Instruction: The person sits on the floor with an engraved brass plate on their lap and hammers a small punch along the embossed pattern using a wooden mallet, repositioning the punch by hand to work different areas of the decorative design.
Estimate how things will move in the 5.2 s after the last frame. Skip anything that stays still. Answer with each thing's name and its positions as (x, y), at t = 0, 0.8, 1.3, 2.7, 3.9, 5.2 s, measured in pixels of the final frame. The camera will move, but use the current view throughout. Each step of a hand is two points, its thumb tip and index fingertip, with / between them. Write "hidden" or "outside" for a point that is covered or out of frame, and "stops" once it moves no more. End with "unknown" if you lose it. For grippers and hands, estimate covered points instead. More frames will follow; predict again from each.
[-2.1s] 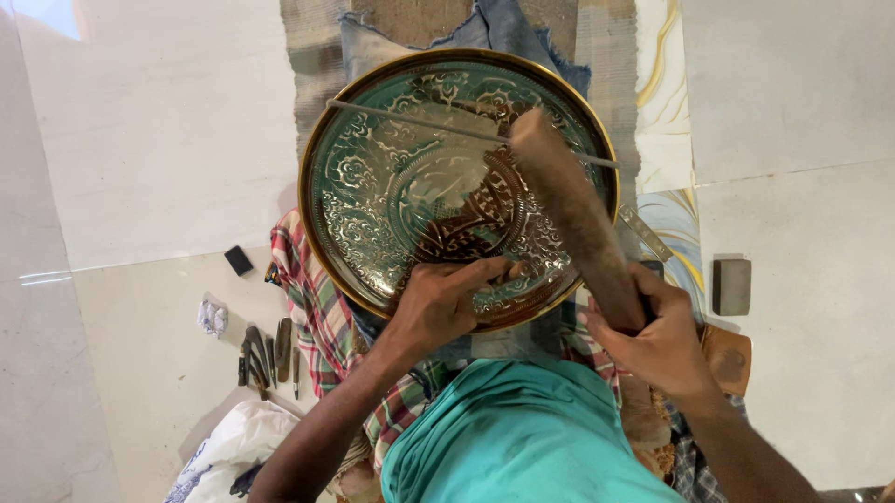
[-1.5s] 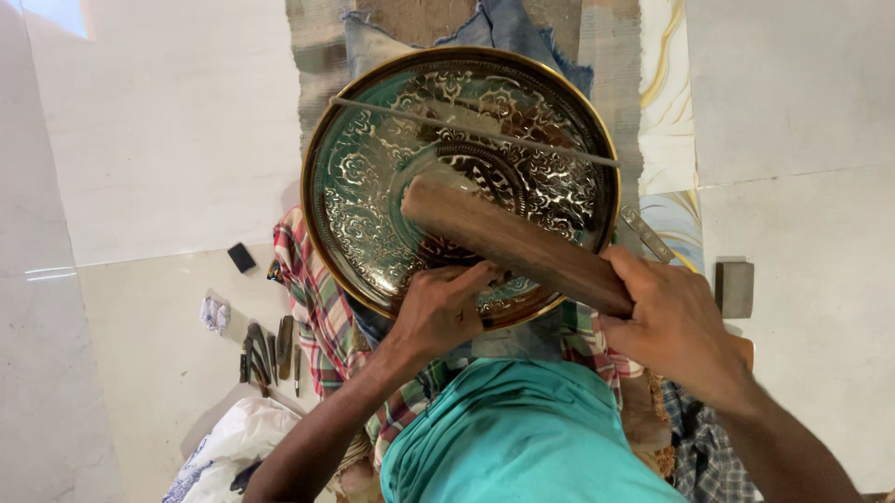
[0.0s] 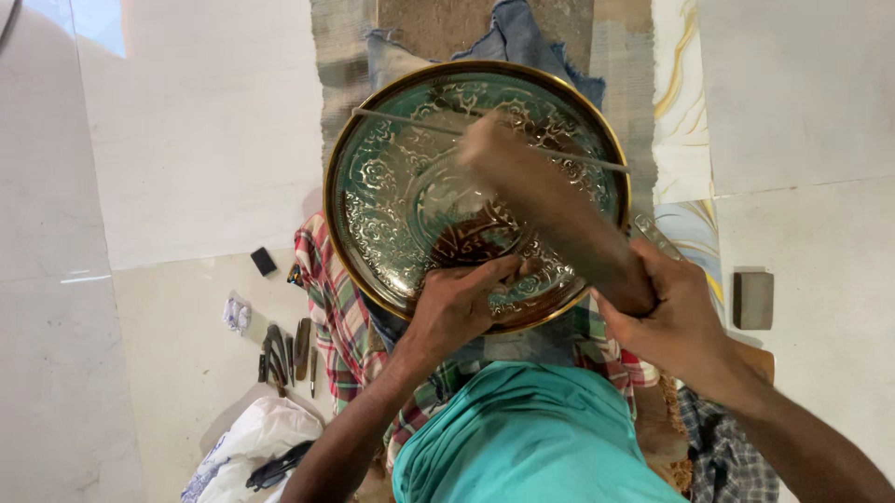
wooden mallet: (558, 215) (544, 237) (595, 205) (542, 207) (496, 163) (490, 168)
small metal punch: (524, 267) (530, 268) (538, 263) (508, 252) (499, 253) (501, 249)
left hand: (484, 296)/(514, 257) (483, 299)/(516, 259) (489, 299)/(526, 252) (479, 274)/(504, 244) (476, 274)/(498, 247) (470, 282)/(495, 242)
right hand: (602, 302)/(609, 269) (613, 309)/(615, 269) (614, 307)/(623, 270) (598, 291)/(606, 247) (590, 280)/(594, 239) (574, 274)/(586, 223)

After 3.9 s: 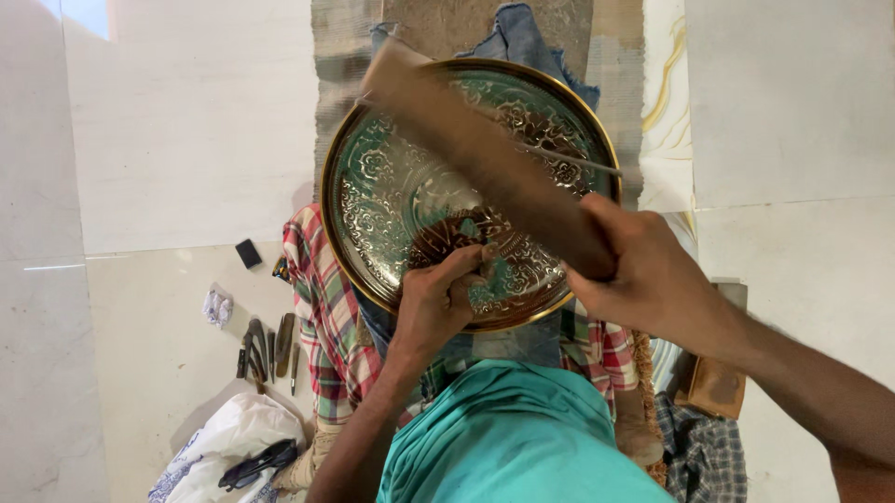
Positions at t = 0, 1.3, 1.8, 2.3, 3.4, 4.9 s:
wooden mallet: (489, 165) (484, 169) (524, 207) (554, 214) (480, 171) (470, 184)
small metal punch: (488, 254) (489, 250) (463, 239) (488, 243) (485, 244) (471, 255)
left hand: (464, 274)/(487, 248) (458, 282)/(484, 243) (458, 260)/(464, 230) (467, 274)/(486, 235) (464, 274)/(481, 237) (458, 255)/(470, 232)
right hand: (576, 283)/(581, 243) (561, 276)/(575, 228) (540, 291)/(548, 262) (568, 296)/(583, 273) (570, 261)/(566, 226) (569, 273)/(562, 230)

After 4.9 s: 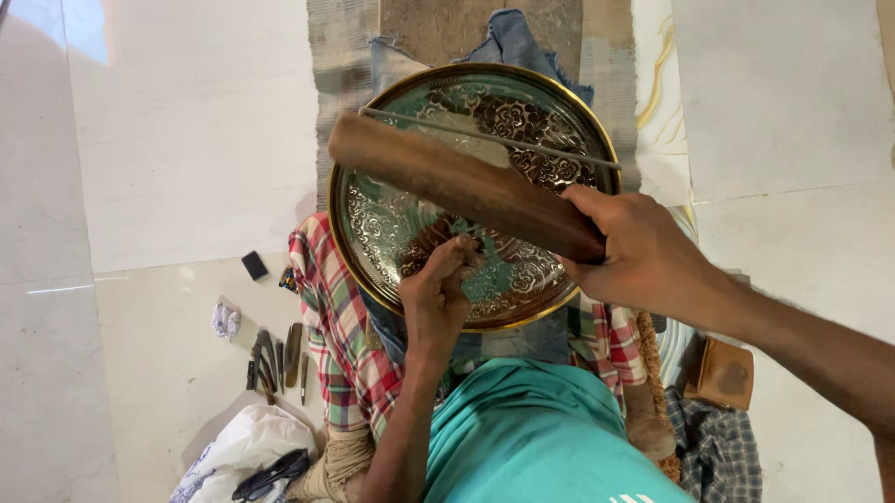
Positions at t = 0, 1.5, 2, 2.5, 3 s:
wooden mallet: (468, 187) (439, 207) (415, 198) (435, 235) (413, 199)
left hand: (460, 258)/(471, 234) (453, 263)/(460, 236) (456, 272)/(464, 242) (457, 270)/(463, 249) (465, 280)/(467, 233)
right hand: (570, 270)/(561, 228) (567, 263)/(553, 216) (562, 267)/(555, 220) (564, 266)/(549, 215) (545, 260)/(542, 210)

